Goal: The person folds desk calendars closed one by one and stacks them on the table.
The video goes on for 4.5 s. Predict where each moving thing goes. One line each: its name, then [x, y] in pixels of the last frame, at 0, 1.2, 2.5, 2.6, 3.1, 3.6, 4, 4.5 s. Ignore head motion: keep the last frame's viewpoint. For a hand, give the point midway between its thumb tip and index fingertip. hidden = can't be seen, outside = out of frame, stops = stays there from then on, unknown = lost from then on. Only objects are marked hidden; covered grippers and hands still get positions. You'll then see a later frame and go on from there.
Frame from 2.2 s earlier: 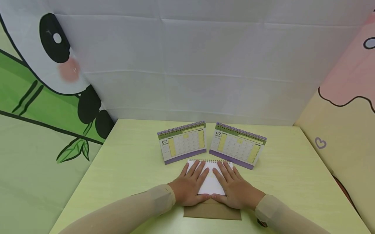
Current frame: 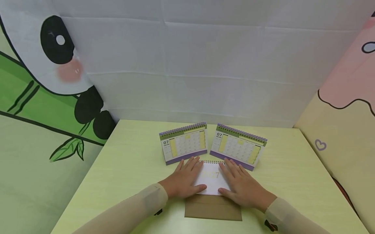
left hand: [200, 172] [195, 168] [188, 173] [189, 173] [188, 172] [190, 173] [189, 172] [190, 169]
right hand: [213, 175] [222, 169] [224, 174] [224, 174] [224, 173] [224, 175] [225, 172] [227, 172]

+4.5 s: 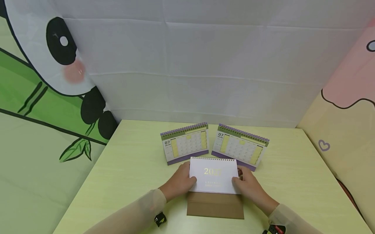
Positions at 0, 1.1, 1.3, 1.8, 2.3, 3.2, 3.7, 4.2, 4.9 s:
white desk calendar with brown base: [214, 187] [214, 187] [214, 186] [213, 186] [212, 185] [206, 187] [203, 187] [200, 188] [194, 189]
left hand: [191, 169] [187, 167] [186, 166] [185, 165] [184, 165] [179, 167] [175, 168] [172, 169] [166, 169]
right hand: [228, 172] [230, 170] [231, 170] [230, 168] [230, 167] [225, 171] [221, 173] [219, 174] [213, 175]

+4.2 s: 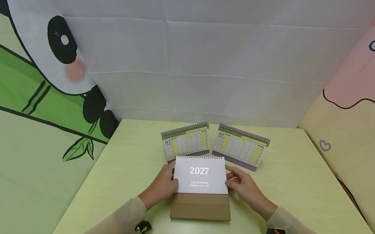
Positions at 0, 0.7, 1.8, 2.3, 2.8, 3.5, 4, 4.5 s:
white desk calendar with brown base: [200, 188] [194, 188] [183, 189] [180, 190] [177, 191] [174, 193] stops
left hand: [173, 168] [166, 169] [157, 167] [155, 168] [153, 170] [153, 174] stops
right hand: [219, 173] [214, 175] [203, 179] [200, 180] [198, 182] [194, 185] stops

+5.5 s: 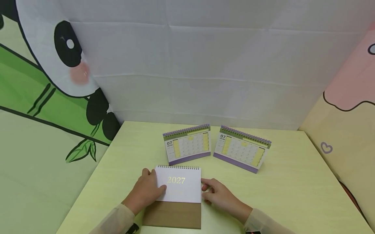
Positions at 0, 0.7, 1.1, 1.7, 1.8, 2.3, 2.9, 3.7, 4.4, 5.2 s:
left hand: [154, 177] [175, 162] [187, 157] [202, 151] [204, 150] [212, 144] [214, 141] [215, 140] unknown
right hand: [195, 187] [212, 178] [230, 174] [251, 171] [254, 169] [262, 159] [263, 152] [261, 149] [264, 147] [265, 142]

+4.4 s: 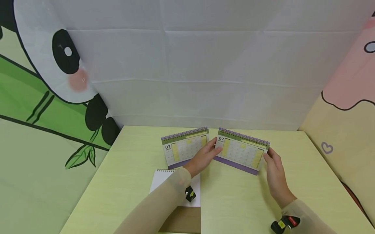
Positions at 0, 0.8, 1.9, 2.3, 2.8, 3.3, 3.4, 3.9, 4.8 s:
right hand: [263, 148] [264, 143] [265, 139] [267, 142] [267, 145] [262, 146] [261, 146] [256, 148] [256, 150]

